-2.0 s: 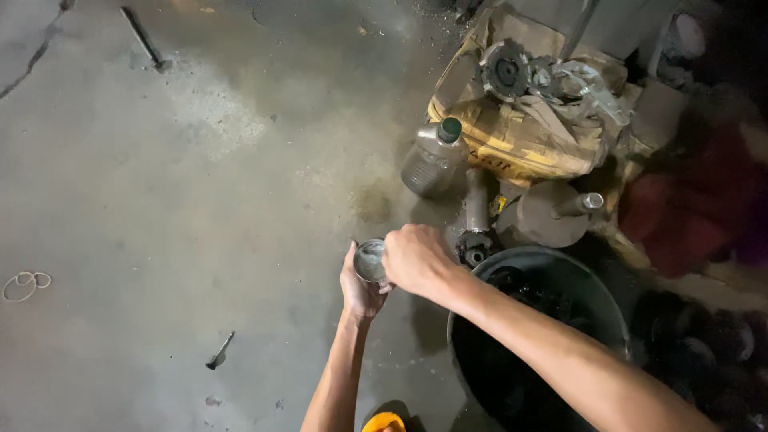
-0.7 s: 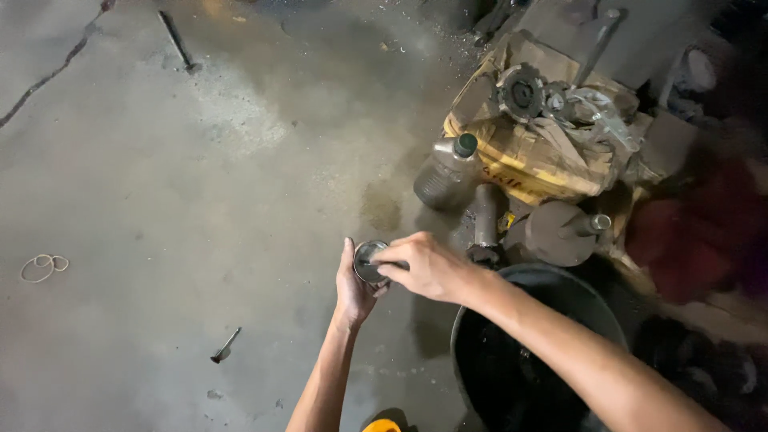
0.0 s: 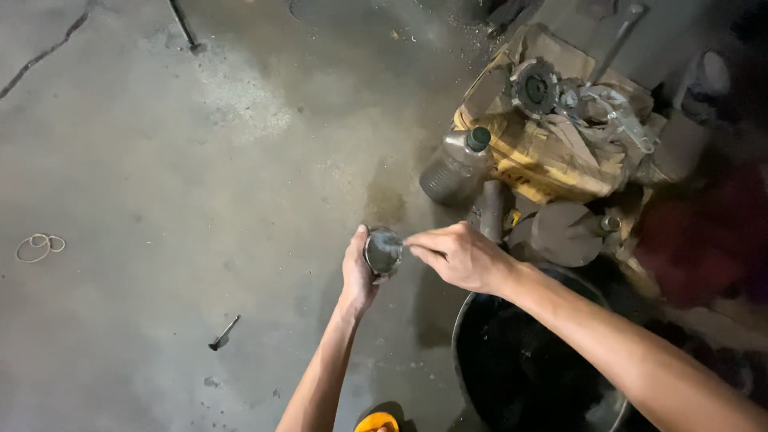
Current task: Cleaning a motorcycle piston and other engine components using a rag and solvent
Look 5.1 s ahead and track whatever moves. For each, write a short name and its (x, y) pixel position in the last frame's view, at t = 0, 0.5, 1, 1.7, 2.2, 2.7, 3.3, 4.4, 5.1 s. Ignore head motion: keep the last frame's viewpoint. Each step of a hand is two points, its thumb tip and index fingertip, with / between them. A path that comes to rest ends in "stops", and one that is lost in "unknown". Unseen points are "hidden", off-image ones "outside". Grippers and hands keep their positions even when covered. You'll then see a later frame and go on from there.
round metal piston: (383, 251) (385, 248) (385, 250) (382, 256) (384, 253) (385, 248) (389, 250) (384, 243) (386, 229)
thin metal scraper blade: (404, 245) (412, 242) (408, 237) (413, 255) (413, 251) (397, 239) (399, 232) (391, 222) (406, 228)
left hand: (362, 219)/(376, 237) (366, 215)/(381, 234) (360, 220)/(375, 238) (355, 233)/(370, 233) (362, 226)/(387, 237) (368, 221)/(387, 240) (374, 220)/(385, 243) (367, 216)/(386, 217) (366, 208)/(385, 210)
right hand: (416, 249)/(405, 249) (427, 245)/(416, 244) (420, 237)/(407, 236) (409, 255)/(402, 263) (434, 252)/(430, 250) (416, 246)/(426, 258) (413, 231)/(422, 243) (409, 232)/(414, 233) (416, 218)/(426, 246)

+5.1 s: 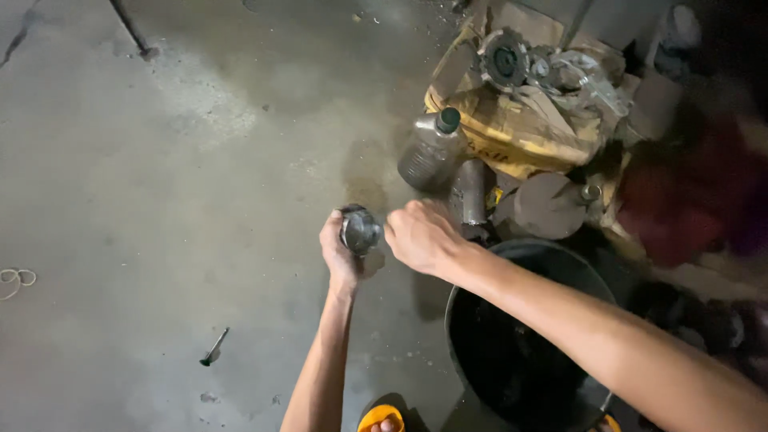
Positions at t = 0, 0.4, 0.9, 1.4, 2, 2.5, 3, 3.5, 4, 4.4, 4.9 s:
round metal piston: (359, 230) (353, 240) (362, 243) (365, 244) (362, 250) (362, 253) (369, 254) (369, 252) (365, 257) (364, 262) (367, 255)
thin metal scraper blade: (378, 227) (368, 252) (369, 224) hidden hidden hidden (379, 248) hidden hidden hidden hidden
left hand: (336, 210)/(356, 211) (326, 220)/(349, 215) (335, 221)/(363, 222) (342, 222)/(357, 226) (340, 227)/(356, 234) (341, 230)/(362, 239) (351, 230)/(367, 240) (354, 234)/(374, 244) (344, 236)/(365, 246) (348, 239)/(364, 254) (347, 237)/(364, 243)
right hand: (388, 216)/(401, 243) (378, 253)/(390, 274) (387, 228)/(395, 235) (381, 241)/(394, 258) (385, 242)/(395, 253) (383, 241)/(390, 253) (390, 248)/(407, 252) (383, 240)/(395, 254) (392, 245)/(395, 253) (378, 264)/(384, 272) (374, 257)/(389, 272)

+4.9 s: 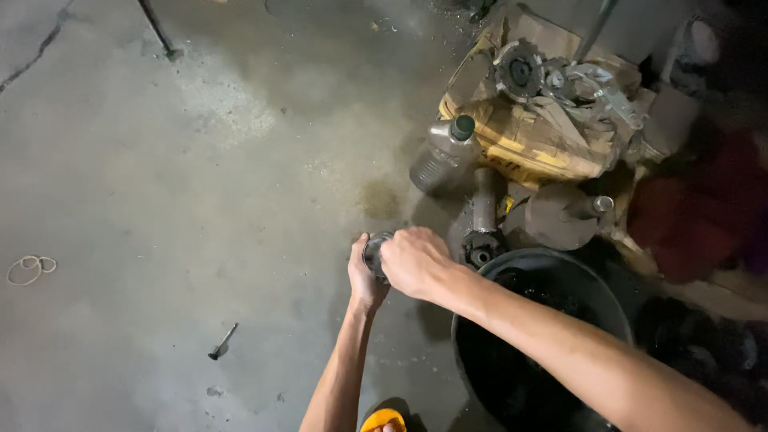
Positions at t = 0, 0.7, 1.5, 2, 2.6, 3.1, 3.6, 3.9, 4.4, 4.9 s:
round metal piston: (379, 254) (379, 254) (378, 255) (383, 254) (386, 253) (381, 247) (384, 244) (386, 252) (390, 243) (391, 248)
thin metal scraper blade: hidden hidden hidden hidden hidden (394, 228) (397, 247) (398, 239) (402, 235) (401, 231)
left hand: (359, 236)/(376, 242) (360, 236)/(380, 242) (360, 226)/(381, 248) (368, 226)/(384, 249) (377, 224)/(387, 252) (362, 222)/(381, 244) (363, 226)/(384, 227) (349, 229)/(381, 228) (370, 222)/(387, 230) (373, 220)/(386, 235)
right hand: (387, 256)/(402, 271) (394, 249)/(407, 260) (393, 240)/(398, 241) (395, 241)/(405, 246) (404, 235)/(412, 241) (412, 241)/(422, 262) (412, 253)/(426, 262) (409, 234)/(428, 247) (416, 241)/(428, 258) (415, 230)/(426, 242)

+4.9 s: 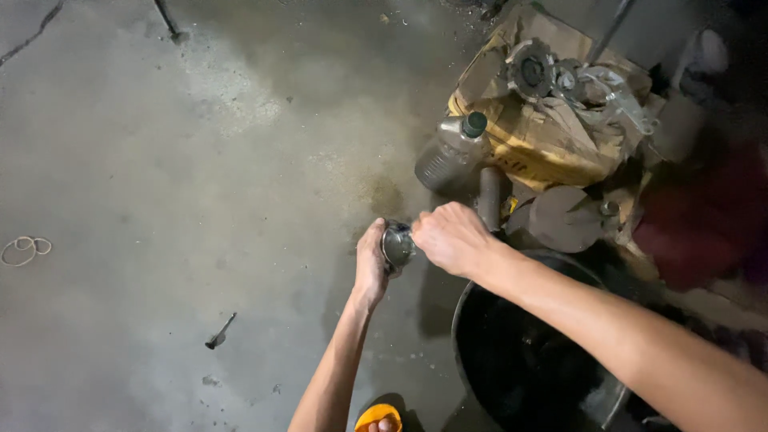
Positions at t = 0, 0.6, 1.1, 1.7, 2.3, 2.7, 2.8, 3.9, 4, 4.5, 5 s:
thin metal scraper blade: (408, 228) (405, 243) (404, 232) (400, 223) (408, 231) (407, 223) (404, 226) (403, 230) (402, 230) (398, 221) (399, 224)
left hand: (380, 216)/(392, 231) (366, 216)/(381, 219) (372, 219)/(384, 214) (353, 226)/(379, 217) (388, 220)/(396, 211) (380, 210)/(374, 209) (381, 206)/(375, 203) (366, 223)/(384, 225) (366, 215)/(385, 217) (379, 202)/(374, 203) (395, 209)/(387, 211)
right hand: (422, 227)/(433, 239) (417, 238)/(435, 266) (422, 241)/(443, 263) (418, 229)/(424, 236) (418, 239)/(432, 252) (419, 223)/(433, 242) (409, 231)/(429, 257) (415, 235)/(429, 241) (420, 236)/(433, 240) (407, 224)/(424, 230) (399, 210)/(419, 240)

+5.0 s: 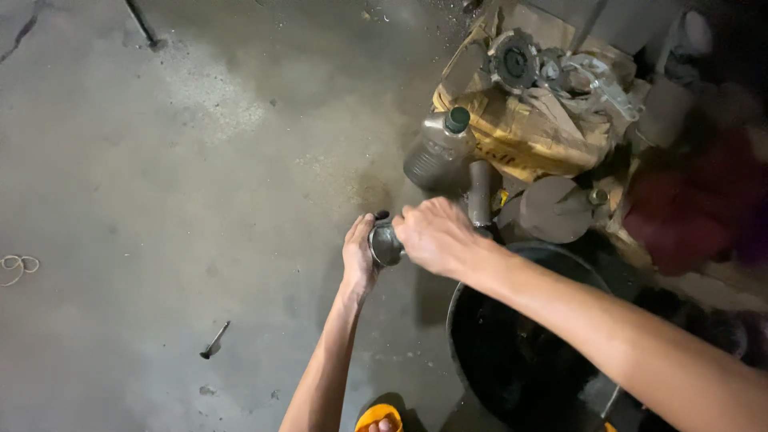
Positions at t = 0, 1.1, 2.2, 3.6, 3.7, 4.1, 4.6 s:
round metal piston: (385, 244) (377, 246) (366, 250) (291, 76) (300, 98) (323, 188) (331, 239)
thin metal scraper blade: (389, 221) hidden (387, 246) (430, 302) (428, 300) (405, 285) (383, 223)
left hand: (384, 206)/(378, 208) (359, 223)/(376, 221) (330, 227)/(365, 232) (262, 79)/(286, 86) (277, 109)/(299, 103) (298, 192)/(342, 181) (309, 218)/(337, 223)
right hand: (388, 206)/(410, 237) (398, 250)/(401, 258) (406, 237)/(412, 260) (446, 307)/(444, 311) (445, 307)/(443, 311) (427, 296)/(425, 295) (402, 237)/(392, 237)

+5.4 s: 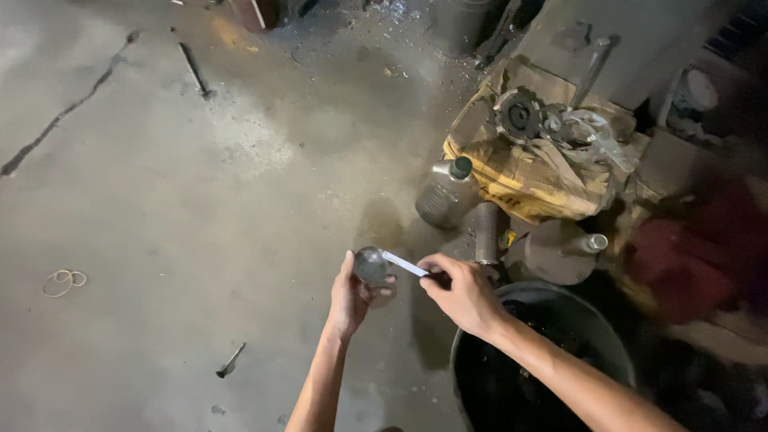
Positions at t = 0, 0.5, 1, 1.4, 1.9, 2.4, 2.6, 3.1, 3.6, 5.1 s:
round metal piston: (371, 265) (401, 259) (388, 252) (388, 252) (388, 252) (388, 252) (388, 252) (388, 252) (388, 252) (378, 255)
thin metal scraper blade: (410, 266) (429, 259) (401, 271) (355, 271) (366, 263) (368, 259) (368, 260) (369, 259) (371, 260) (390, 248)
clear plastic solvent bottle with green cap: (446, 193) (446, 193) (446, 193) (447, 200) (487, 240) (483, 239) (484, 239) (492, 248) (456, 186) (445, 193)
left hand: (350, 254)/(376, 258) (410, 255)/(400, 269) (404, 274)/(412, 283) (354, 284)/(354, 292) (356, 273)/(355, 273) (357, 271)/(354, 270) (354, 274)/(355, 270) (356, 274)/(358, 270) (363, 276)/(364, 280) (400, 280)/(368, 250)
right hand: (425, 283)/(420, 269) (436, 278)/(439, 271) (410, 287)/(412, 278) (434, 216)/(472, 187) (452, 247)/(446, 229) (434, 246)/(441, 249) (437, 247)/(447, 245) (447, 252)/(446, 252) (434, 196)/(466, 194) (393, 248)/(393, 243)

